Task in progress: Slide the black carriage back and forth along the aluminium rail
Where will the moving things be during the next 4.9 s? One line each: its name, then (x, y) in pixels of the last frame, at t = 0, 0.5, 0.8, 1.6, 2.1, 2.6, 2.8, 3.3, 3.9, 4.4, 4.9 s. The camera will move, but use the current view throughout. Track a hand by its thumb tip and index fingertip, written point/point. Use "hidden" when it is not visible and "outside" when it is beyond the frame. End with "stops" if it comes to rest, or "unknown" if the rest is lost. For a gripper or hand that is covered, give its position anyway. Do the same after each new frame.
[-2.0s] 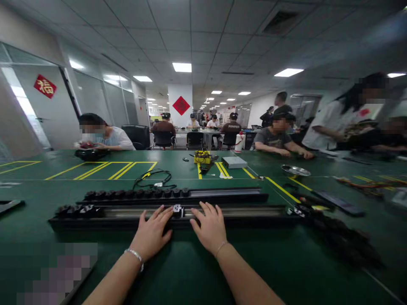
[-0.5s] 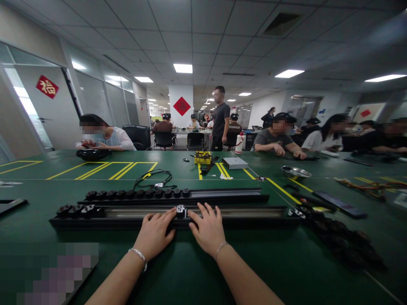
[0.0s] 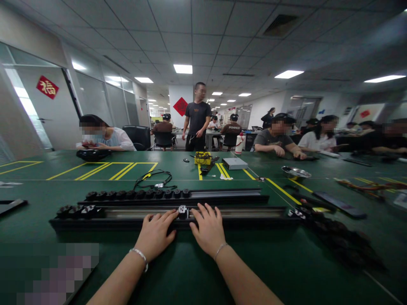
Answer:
right hand: (191, 222)/(191, 210) (192, 220)/(194, 207) (187, 224)/(186, 208) (185, 230)/(181, 218) (187, 225)/(186, 206) (187, 224)/(186, 208) (189, 224)/(186, 208) (191, 224)/(189, 208) (192, 216)/(189, 210) stops

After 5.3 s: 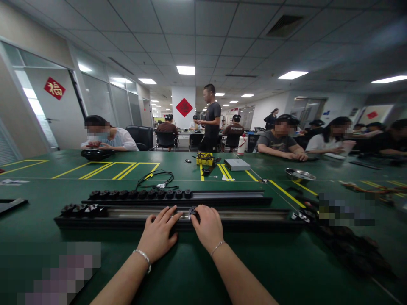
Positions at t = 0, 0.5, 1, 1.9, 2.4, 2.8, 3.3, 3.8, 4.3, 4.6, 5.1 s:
black carriage with silver bracket: (193, 213) (197, 213) (199, 213) (201, 213) (203, 213) (203, 213) (205, 213) (205, 212) (206, 213) (208, 213) (209, 212)
right hand: (194, 215)/(195, 215) (196, 214)/(197, 213) (198, 214)/(200, 212) (200, 214)/(200, 212) (203, 214)/(202, 212) (203, 214)/(203, 212) (204, 215)/(204, 212) (202, 213)/(204, 212) (204, 212)/(205, 213) (207, 212)/(208, 213) (207, 213)/(208, 211)

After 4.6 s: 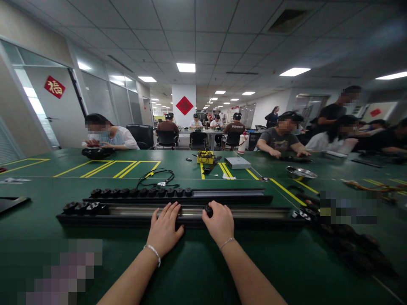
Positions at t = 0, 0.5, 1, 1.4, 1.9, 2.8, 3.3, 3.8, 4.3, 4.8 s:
left hand: (179, 224)/(181, 206) (180, 224)/(182, 207) (180, 224)/(182, 207) (180, 224)/(182, 210) (183, 224)/(181, 203) (203, 222)/(203, 207) stops

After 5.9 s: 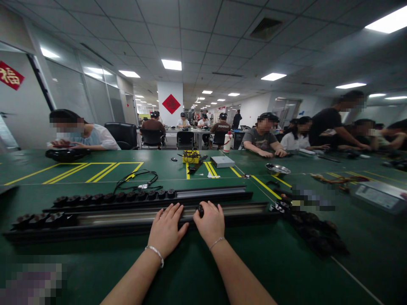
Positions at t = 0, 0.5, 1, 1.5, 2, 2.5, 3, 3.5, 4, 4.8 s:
black carriage with silver bracket: (201, 211) (201, 211) (202, 211) (203, 211) (203, 211) (205, 210) (205, 211) (205, 211) (206, 211) (209, 210)
right hand: (200, 211)/(199, 205) (200, 211)/(199, 206) (201, 211)/(200, 206) (202, 211)/(201, 207) (202, 211)/(201, 207) (202, 211)/(201, 206) (203, 211)/(202, 206) (203, 212)/(202, 205) (204, 212)/(204, 205) (208, 211)/(207, 205)

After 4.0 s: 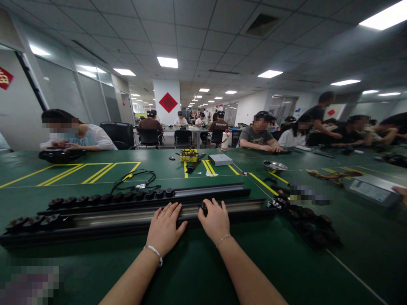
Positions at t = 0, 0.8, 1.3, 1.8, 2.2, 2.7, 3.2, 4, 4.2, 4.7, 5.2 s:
black carriage with silver bracket: (205, 208) (208, 208) (211, 208) (211, 208) (211, 208) (212, 208) (214, 207) stops
right hand: (203, 210)/(202, 203) (206, 209)/(206, 203) (210, 209)/(208, 203) (210, 209)/(209, 205) (211, 209)/(209, 205) (211, 209)/(210, 205) (212, 208)/(211, 203) stops

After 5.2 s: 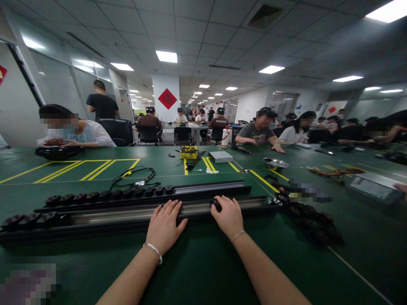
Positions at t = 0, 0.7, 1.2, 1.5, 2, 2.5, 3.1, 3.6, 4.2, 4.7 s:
black carriage with silver bracket: (218, 205) (218, 205) (219, 205) (219, 205) (222, 205) (223, 203) (225, 204) stops
right hand: (215, 206)/(214, 199) (216, 205)/(215, 199) (217, 206)/(215, 199) (217, 206)/(216, 199) (221, 205)/(220, 199) (222, 205)/(220, 199) (224, 205)/(223, 199) stops

